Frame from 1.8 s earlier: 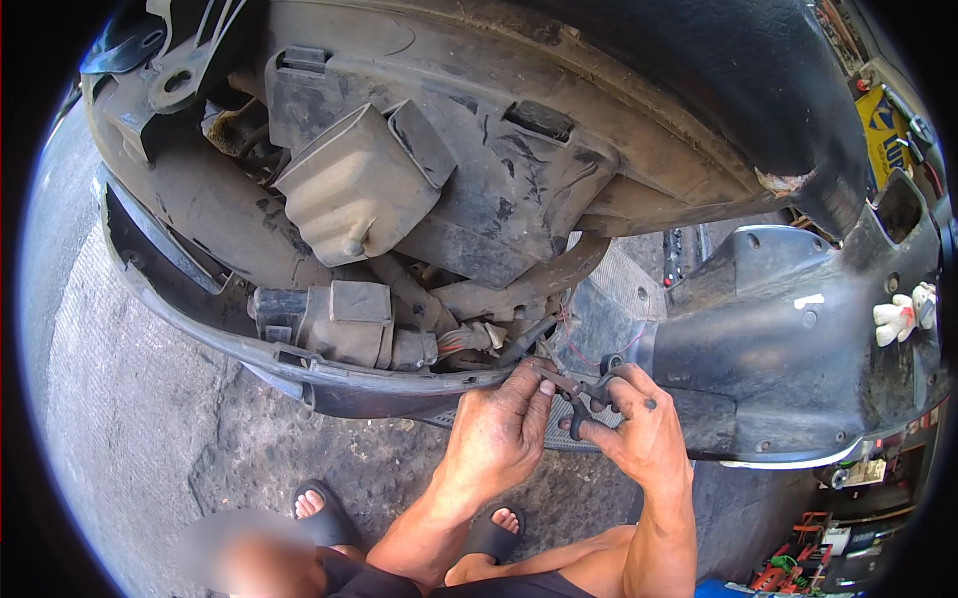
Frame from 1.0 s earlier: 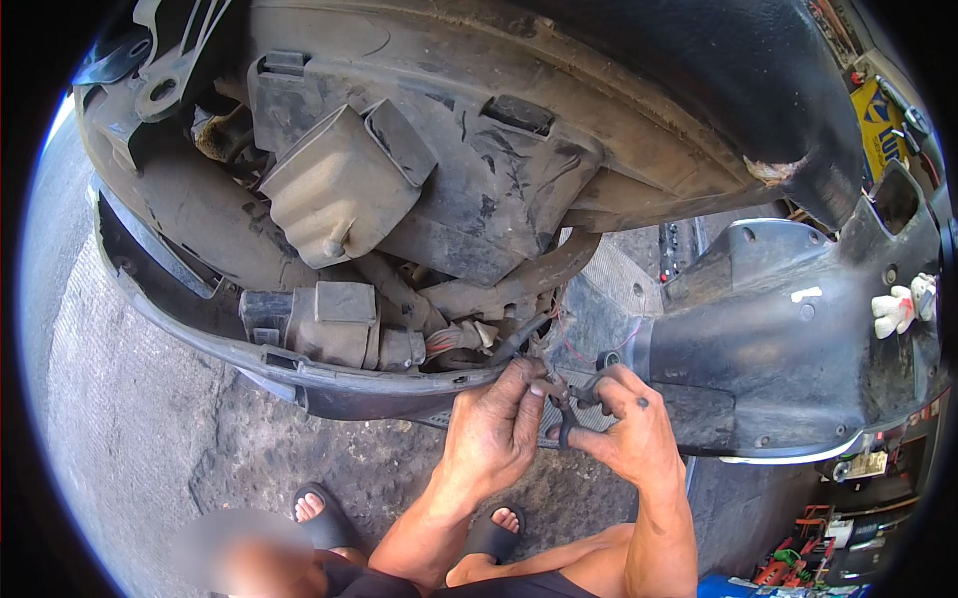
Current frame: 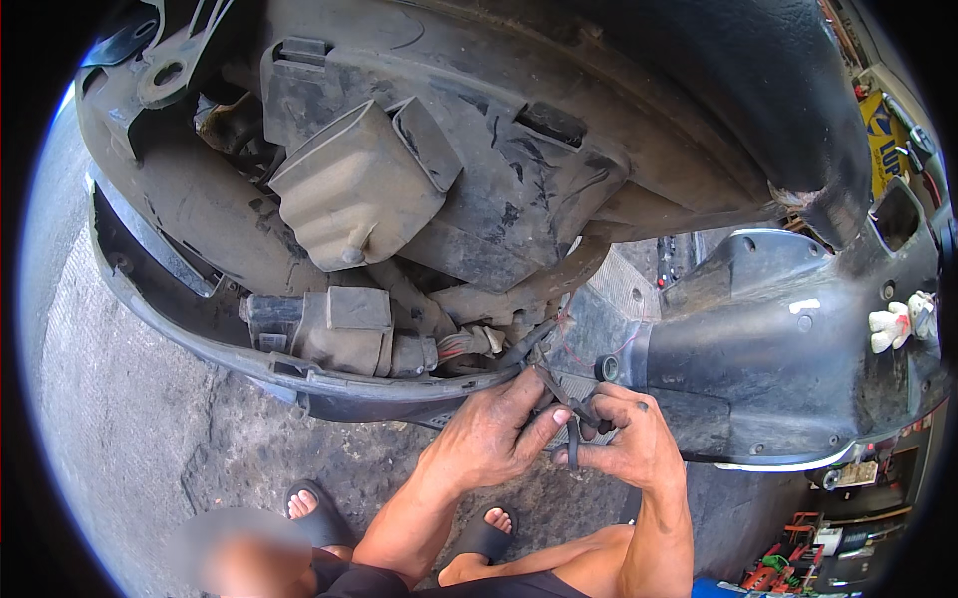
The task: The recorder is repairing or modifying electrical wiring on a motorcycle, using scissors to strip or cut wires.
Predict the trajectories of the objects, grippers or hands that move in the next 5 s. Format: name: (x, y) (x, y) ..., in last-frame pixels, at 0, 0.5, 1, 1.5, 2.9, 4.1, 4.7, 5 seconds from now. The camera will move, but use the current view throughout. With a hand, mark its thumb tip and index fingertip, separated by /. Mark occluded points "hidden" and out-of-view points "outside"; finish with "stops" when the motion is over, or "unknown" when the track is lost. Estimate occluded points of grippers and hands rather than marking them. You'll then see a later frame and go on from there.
black-handled scissors: (570, 405) (573, 413) (613, 378) (609, 355) (574, 406) (659, 388) (606, 371) (607, 378)
left hand: (561, 407)/(556, 387) (564, 401)/(542, 404) (545, 397)/(545, 397) (551, 399)/(558, 373) (574, 406)/(553, 397) (543, 396)/(556, 380) (553, 405)/(558, 375) (550, 402)/(542, 372)
right hand: (557, 461)/(589, 430) (548, 460)/(583, 435) (555, 421)/(603, 336) (558, 396)/(616, 335) (566, 445)/(597, 430) (580, 433)/(621, 340) (567, 405)/(619, 345) (561, 412)/(614, 357)

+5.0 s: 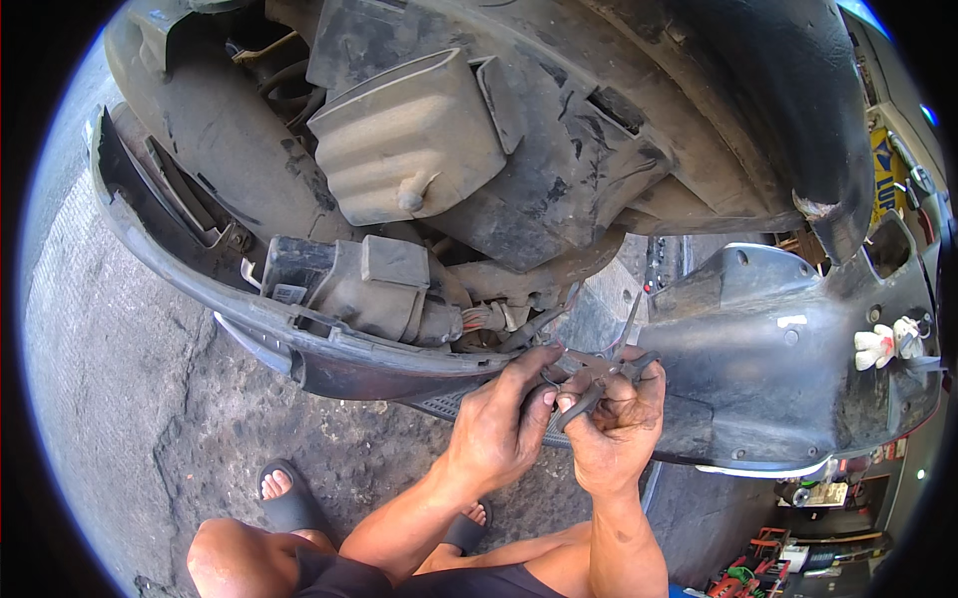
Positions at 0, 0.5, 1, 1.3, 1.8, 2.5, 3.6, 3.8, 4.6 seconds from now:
black-handled scissors: (611, 369) (585, 385) (581, 403) (563, 419) (554, 400) (582, 416) (556, 394) stops
left hand: (548, 392)/(544, 360) (548, 396)/(554, 388) (542, 388)/(548, 382) (534, 386)/(537, 379) (541, 393)/(548, 381) (529, 394)/(531, 398) (553, 428)/(556, 413) (546, 421)/(549, 407) (552, 398)/(552, 390)
right hand: (559, 402)/(613, 351) (552, 417)/(613, 368) (556, 462)/(590, 380) (545, 457)/(581, 393) (547, 440)/(583, 411) (571, 441)/(599, 411) (550, 433)/(557, 420) (562, 389)/(566, 382) (559, 355)/(568, 345)

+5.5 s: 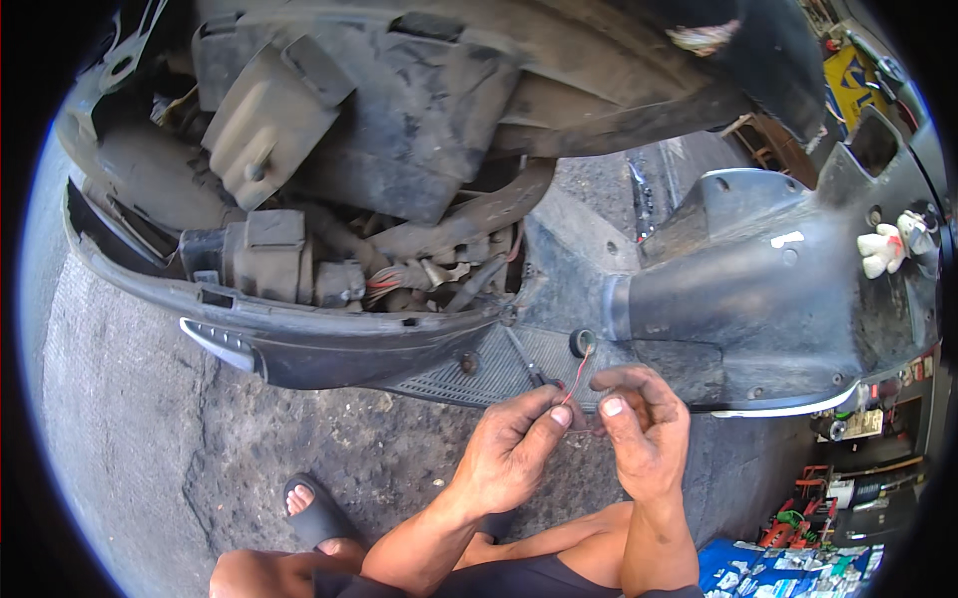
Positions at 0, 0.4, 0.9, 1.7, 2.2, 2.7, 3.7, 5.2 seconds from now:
black-handled scissors: (531, 369) (531, 369) (536, 372) (551, 383) (542, 418) (566, 404) (542, 368) (545, 363)
thin red wire: (572, 395) (568, 395) (482, 383) (486, 377) (509, 391) (500, 382) (485, 363) (496, 360)
left hand: (564, 408)/(575, 419) (569, 418)/(572, 431) (472, 394)/(486, 407) (480, 390)/(495, 396) (500, 397)/(505, 396) (500, 390)/(510, 390) (483, 370)/(499, 365) (488, 370)/(503, 368)
right hand: (599, 398)/(599, 387) (580, 399)/(579, 397) (551, 400)/(568, 382) (559, 416)/(579, 409) (556, 469)/(571, 425) (561, 434)/(579, 409) (548, 399)/(568, 391) (551, 395)/(574, 394)

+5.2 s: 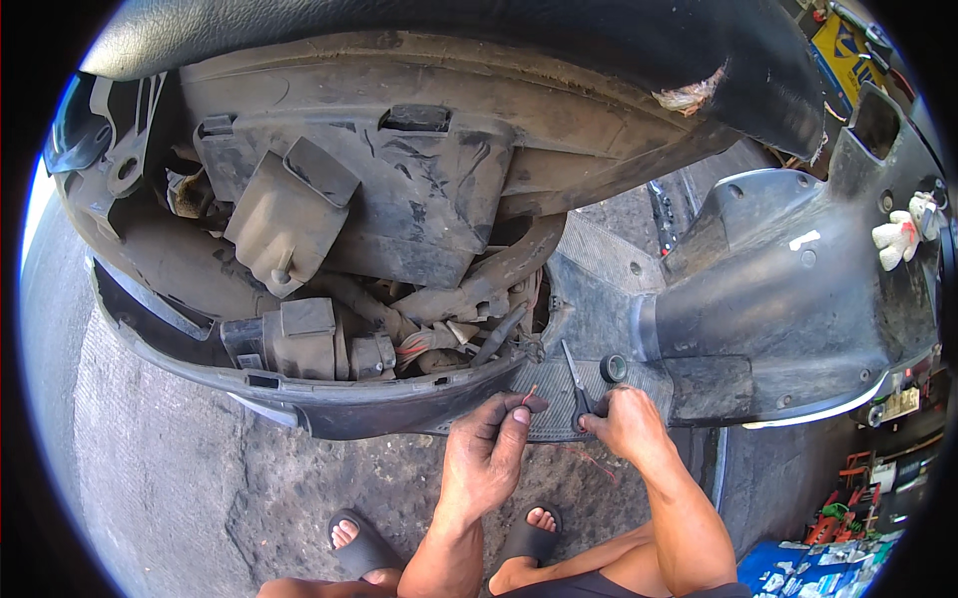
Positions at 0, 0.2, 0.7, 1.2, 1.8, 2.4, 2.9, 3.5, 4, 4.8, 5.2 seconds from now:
black-handled scissors: (579, 390) (579, 390) (580, 389) (579, 390) (580, 389) (585, 391) (585, 391) hidden hidden (590, 389) (618, 429)
thin red wire: (528, 398) (528, 398) (529, 397) (526, 397) (528, 400) (523, 396) (520, 394) (523, 371) (530, 382) (541, 401) (543, 401)
black harness wire: hidden hidden hidden hidden hidden hidden (528, 343) (533, 351) (560, 356) hidden hidden
left hand: (522, 408)/(536, 403) (522, 408)/(535, 404) (521, 407)/(533, 404) (521, 406)/(534, 401) (519, 410)/(538, 401) (519, 409)/(534, 408) (513, 409)/(518, 398) (522, 387)/(519, 367) (529, 397)/(535, 387) (532, 412)/(539, 413) (537, 414)/(545, 417)
right hand: (587, 421)/(609, 418) (585, 423)/(609, 417) (586, 423)/(610, 419) (585, 424)/(609, 417) (587, 420)/(609, 412) (595, 382)/(609, 363) (538, 360)/(543, 339) (539, 368)/(545, 358) (569, 373)/(570, 360) (596, 414)/(612, 404) (596, 459)/(604, 449)

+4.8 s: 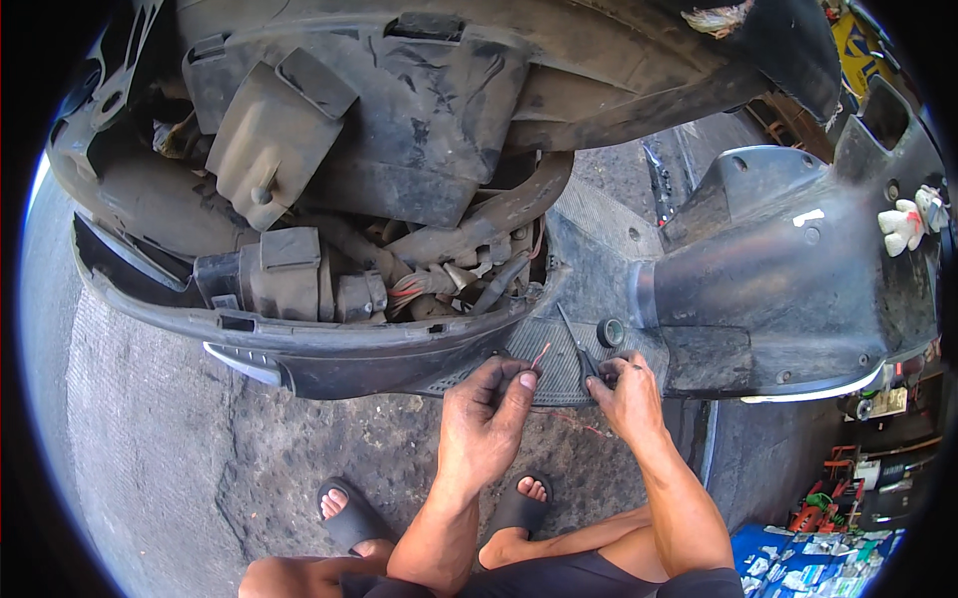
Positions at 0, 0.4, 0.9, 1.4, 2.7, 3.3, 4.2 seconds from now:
black-handled scissors: (584, 356) (613, 397) (593, 411) (560, 442) (567, 446) (567, 454) (630, 416)
thin red wire: (536, 363) (537, 363) (542, 370) (531, 413) (534, 430) (534, 429) (524, 443)
left hand: (526, 374)/(533, 375) (531, 376)/(539, 381) (533, 383)/(537, 382) (520, 424)/(523, 416) (517, 439)/(532, 445) (549, 452)/(545, 442) (520, 456)/(515, 470)
right hand: (590, 381)/(606, 371) (591, 426)/(599, 416) (594, 461)/(613, 429) (570, 466)/(586, 445) (570, 474)/(595, 450) (563, 489)/(597, 454) (564, 496)/(583, 400)

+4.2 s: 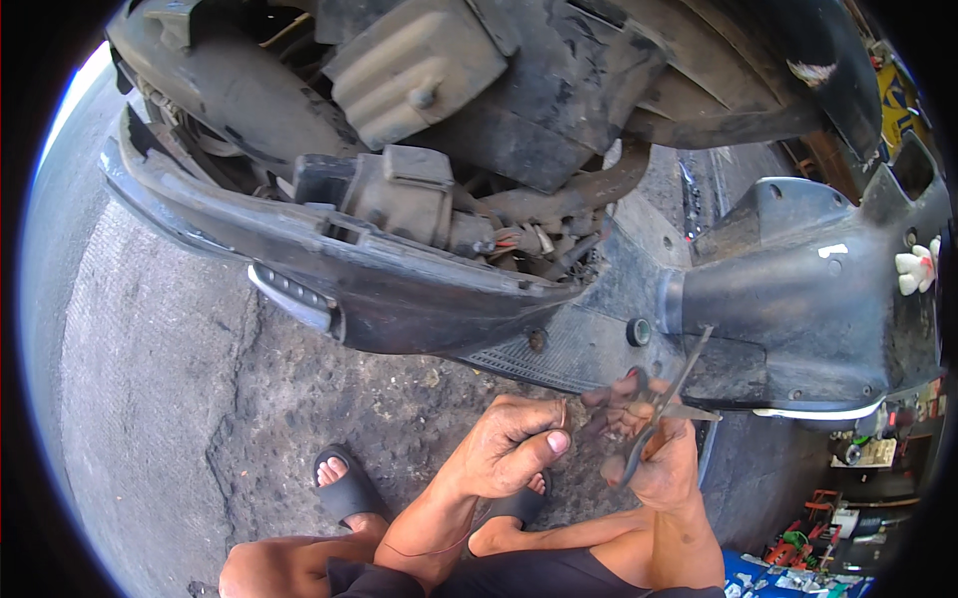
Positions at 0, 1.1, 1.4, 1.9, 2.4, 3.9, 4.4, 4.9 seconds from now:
black-handled scissors: (662, 407) (677, 382) (676, 380) (685, 380) (681, 383) (664, 389) (690, 391) (673, 419)
thin red wire: (564, 420) (601, 414) (604, 419) (611, 422) (608, 414) (605, 406) (597, 408) (574, 383)
left hand: (561, 432)/(549, 448) (589, 422)/(596, 424) (593, 423)/(601, 426) (600, 426)/(606, 430) (599, 412)/(598, 405) (593, 393)/(595, 395) (574, 382)/(579, 392) (563, 389)/(568, 382)
right hand: (598, 477)/(623, 384) (623, 413)/(657, 362) (621, 410)/(655, 356) (628, 412)/(661, 360) (620, 418)/(664, 362) (612, 415)/(655, 376) (625, 413)/(674, 362) (601, 456)/(647, 377)

